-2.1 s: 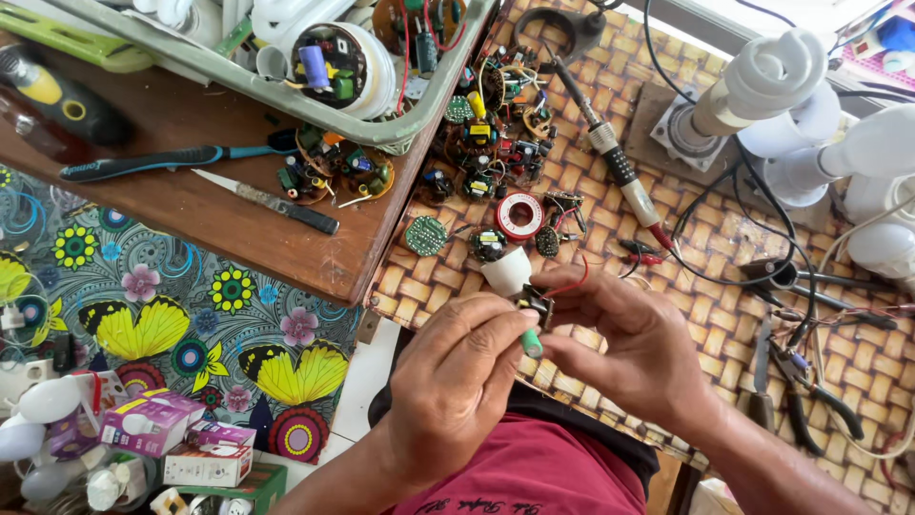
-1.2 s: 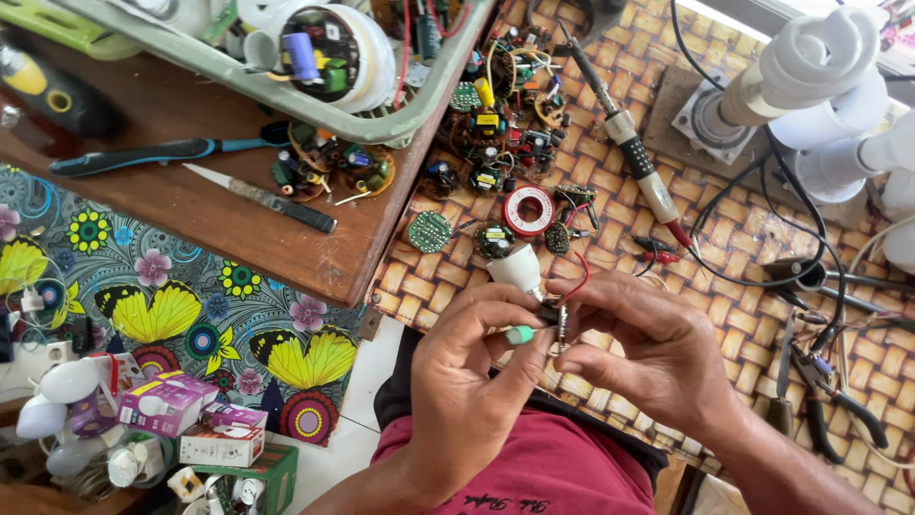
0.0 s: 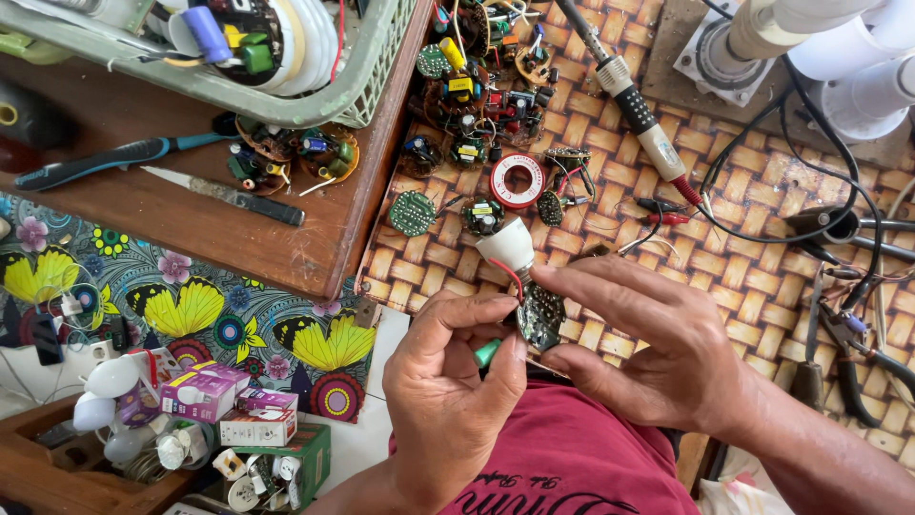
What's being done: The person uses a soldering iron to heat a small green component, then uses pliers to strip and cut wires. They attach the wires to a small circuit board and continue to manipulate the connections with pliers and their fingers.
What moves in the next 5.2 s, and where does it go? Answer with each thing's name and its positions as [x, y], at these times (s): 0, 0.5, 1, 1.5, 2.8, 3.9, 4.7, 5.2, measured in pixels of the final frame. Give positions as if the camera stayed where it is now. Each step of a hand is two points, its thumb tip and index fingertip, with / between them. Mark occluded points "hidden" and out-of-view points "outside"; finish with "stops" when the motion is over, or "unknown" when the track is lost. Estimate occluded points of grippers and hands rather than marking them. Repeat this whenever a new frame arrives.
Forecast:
small green capacitor: [488, 352] [484, 328] [487, 290] [494, 275] [464, 229] [460, 231] [458, 243] [462, 246]
round circuit board with red wire: [539, 316] [538, 304] [541, 305] [538, 311] [491, 281] [492, 281] [488, 290] [488, 294]
soldering iron: [625, 94] [625, 94] [625, 94] [622, 96] [681, 310] [674, 305] [671, 311] [671, 313]
left hand: [520, 337]/[510, 308] [519, 328]/[514, 283] [515, 305]/[508, 275] [515, 301]/[516, 272] [470, 258]/[484, 236] [478, 259]/[480, 243] [481, 265]/[496, 248] [483, 272]/[497, 255]
right hand: [552, 361]/[547, 274] [541, 349]/[557, 281] [515, 346]/[550, 270] [637, 139]/[646, 97] [665, 331]/[666, 281] [648, 322]/[655, 274] [650, 333]/[657, 275] [651, 336]/[657, 278]

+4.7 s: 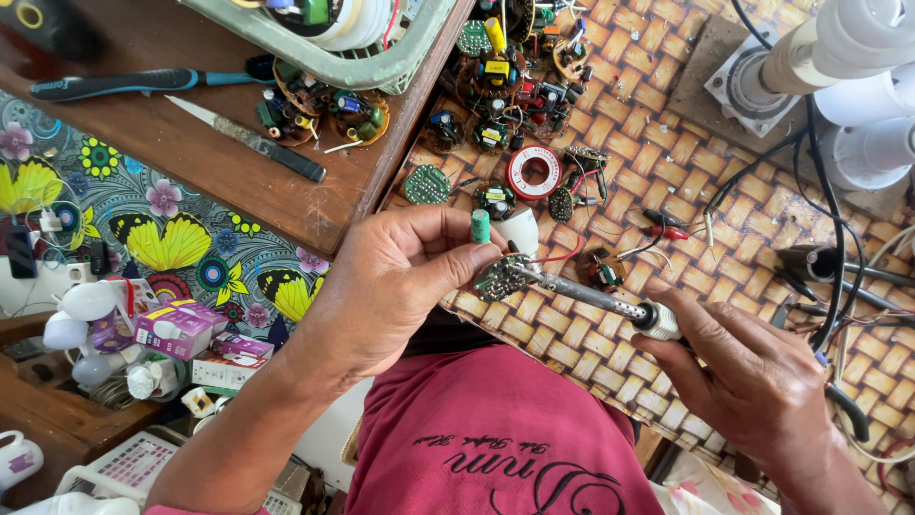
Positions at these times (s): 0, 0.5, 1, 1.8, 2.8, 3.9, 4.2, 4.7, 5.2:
small green capacitor: [480, 226] [483, 230] [479, 232] [476, 226] [475, 246] [482, 243] [477, 243] [473, 236] [474, 245]
round circuit board with red wire: [502, 276] [501, 280] [497, 281] [495, 283] [492, 296] [492, 296] [486, 292] stops
left hand: [500, 251]/[515, 237] [500, 258]/[515, 244] [495, 259]/[511, 245] [493, 256]/[507, 245] [491, 276]/[494, 267] [493, 273]/[505, 264] [489, 271]/[491, 265] [487, 263]/[492, 256] [485, 270]/[488, 268]
right hand: [642, 339]/[659, 286] [641, 341]/[658, 289] [636, 342]/[652, 293] [638, 353]/[643, 293] [643, 356]/[651, 296] [642, 350]/[646, 296] [630, 347]/[645, 295] [627, 341]/[646, 290] [628, 348]/[640, 296]

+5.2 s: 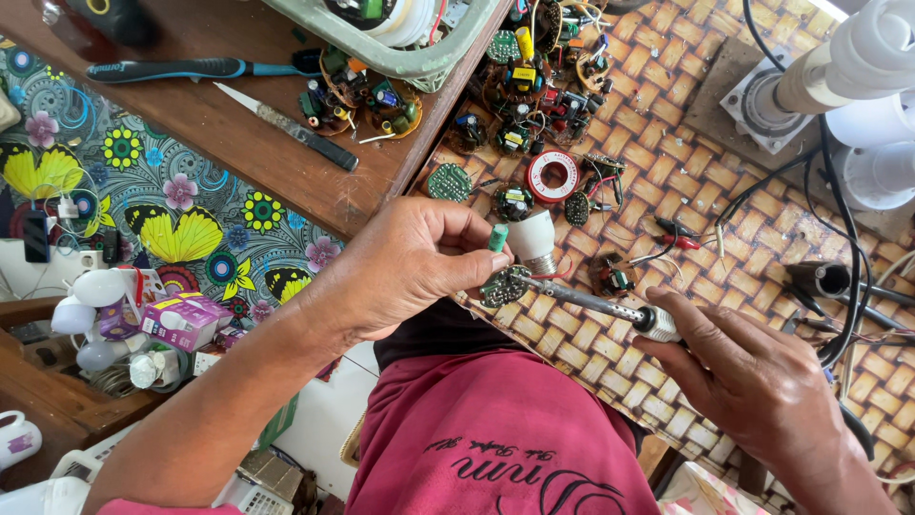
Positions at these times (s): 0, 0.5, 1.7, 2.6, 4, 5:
small green capacitor: [497, 237] [501, 246] [493, 222] [545, 166] [733, 360] [727, 381]
round circuit board with red wire: [503, 286] [505, 287] [503, 272] [554, 178] stops
soldering iron: [662, 325] [661, 327] [679, 320] [676, 96] stops
black-handled pliers: [851, 422] [851, 422] [851, 422] [851, 422] [851, 422] outside
left hand: [507, 262]/[510, 260] [514, 267]/[511, 272] [504, 239]/[512, 243] [549, 173]/[554, 159] [757, 377]/[752, 360] [747, 402]/[751, 390]
right hand: [641, 348]/[655, 296] [640, 350]/[657, 298] [662, 342]/[678, 288] [745, 177]/[769, 130] [787, 435]/[835, 438] outside

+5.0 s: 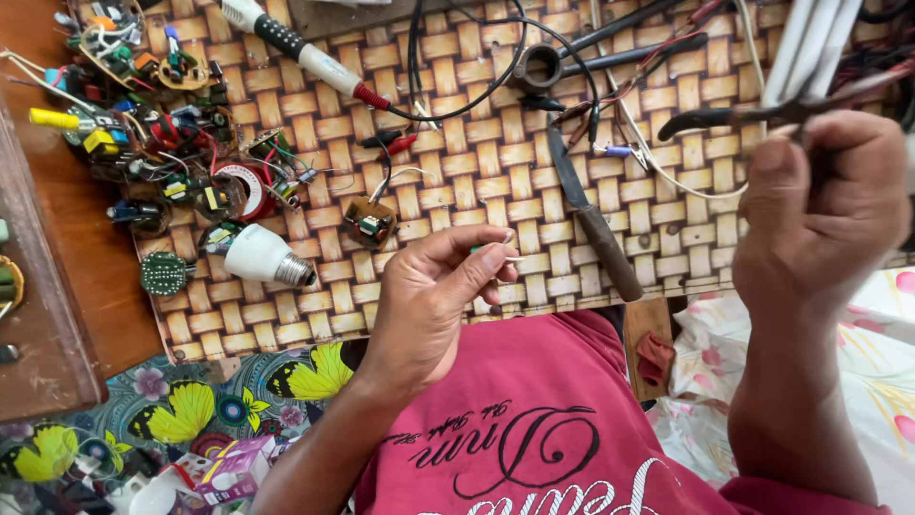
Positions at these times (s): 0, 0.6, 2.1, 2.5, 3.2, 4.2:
small green capacitor: [479, 250] [430, 277] [424, 264] [426, 251] [440, 281] [408, 301]
black-handled pliers: [801, 112] [580, 243] [519, 275] [526, 258] [530, 278] [485, 291]
left hand: [505, 255]/[508, 239] [455, 277]/[457, 257] [441, 268]/[440, 261] [448, 256]/[449, 240] [458, 279]/[467, 288] [427, 305]/[430, 299]
right hand: [781, 133]/[804, 142] [556, 262]/[574, 249] [503, 279]/[532, 294] [508, 269]/[537, 278] [503, 294]/[524, 294] [461, 306]/[478, 303]

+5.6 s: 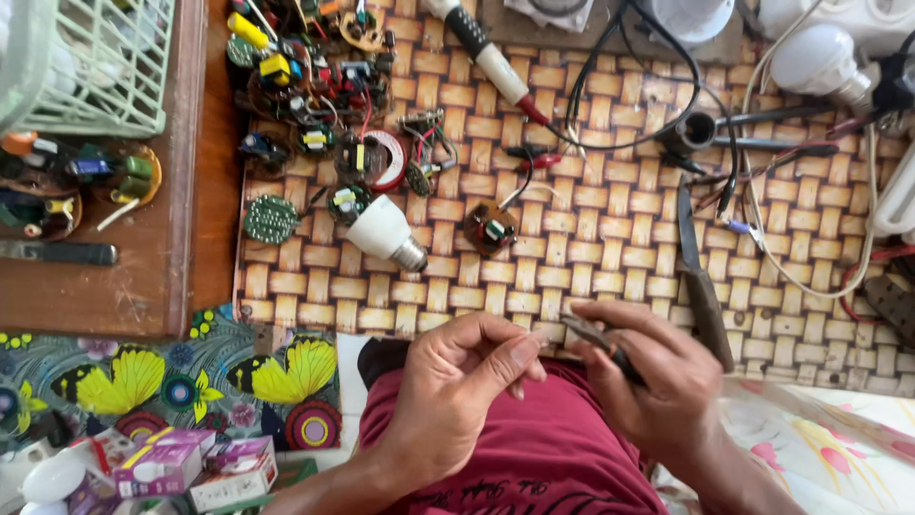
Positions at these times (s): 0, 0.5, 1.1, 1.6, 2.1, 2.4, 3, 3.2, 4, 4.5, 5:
small green capacitor: [515, 340] [517, 335] [517, 333] [516, 331] [523, 330] [517, 314] [520, 313] [522, 304] [554, 299] hidden hidden
black-handled pliers: [606, 348] [579, 344] [585, 334] [572, 340] [639, 315] [596, 332] [624, 298] [607, 254] [600, 249] stops
wooden-handled knife: [696, 275] [696, 275] [696, 275] [696, 275] [696, 275] [696, 275] [696, 275] [696, 275] [732, 264] [616, 312] [643, 298]
left hand: [532, 344]/[536, 357] [531, 336]/[541, 350] [524, 332]/[538, 349] [524, 331]/[539, 344] [534, 337]/[545, 338] [527, 325]/[533, 316] [526, 324]/[535, 313] [530, 311]/[543, 308] [574, 305]/[582, 279] [572, 315]/[580, 283] [564, 315]/[567, 292]
right hand: [582, 348]/[586, 344] [567, 346]/[585, 350] [569, 333]/[580, 336] [560, 341]/[586, 352] [619, 311]/[602, 336] [582, 333]/[590, 335] [615, 296]/[629, 312] [597, 267]/[623, 266] [741, 269]/[730, 241] [608, 311]/[599, 264] [634, 302]/[634, 244]

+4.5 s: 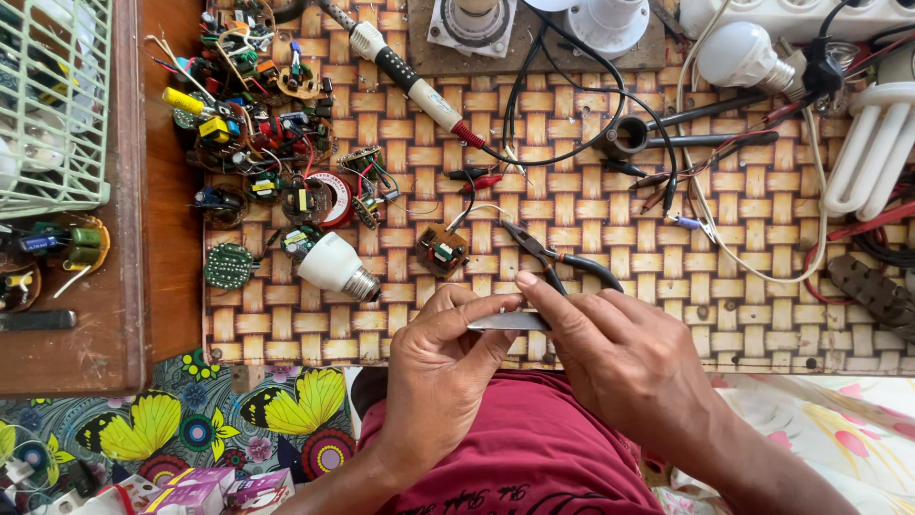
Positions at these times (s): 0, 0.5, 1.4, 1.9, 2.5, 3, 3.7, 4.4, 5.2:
wooden-handled knife: [550, 322] [570, 304] [519, 323] [531, 297] [520, 306] [517, 307] [513, 326] [507, 330] [500, 328]
left hand: [515, 328]/[518, 296] [507, 329]/[509, 306] [503, 333]/[505, 306] [499, 334]/[503, 308] [492, 333]/[496, 304] [494, 334]/[500, 307] [488, 338]/[497, 301] [494, 341]/[497, 310] [483, 335]/[491, 310]
right hand: [549, 321]/[528, 277] [572, 310]/[559, 254] [530, 317]/[507, 270] [533, 302]/[518, 251] [528, 307]/[513, 256] [528, 307]/[510, 258] [519, 324]/[497, 281] stops

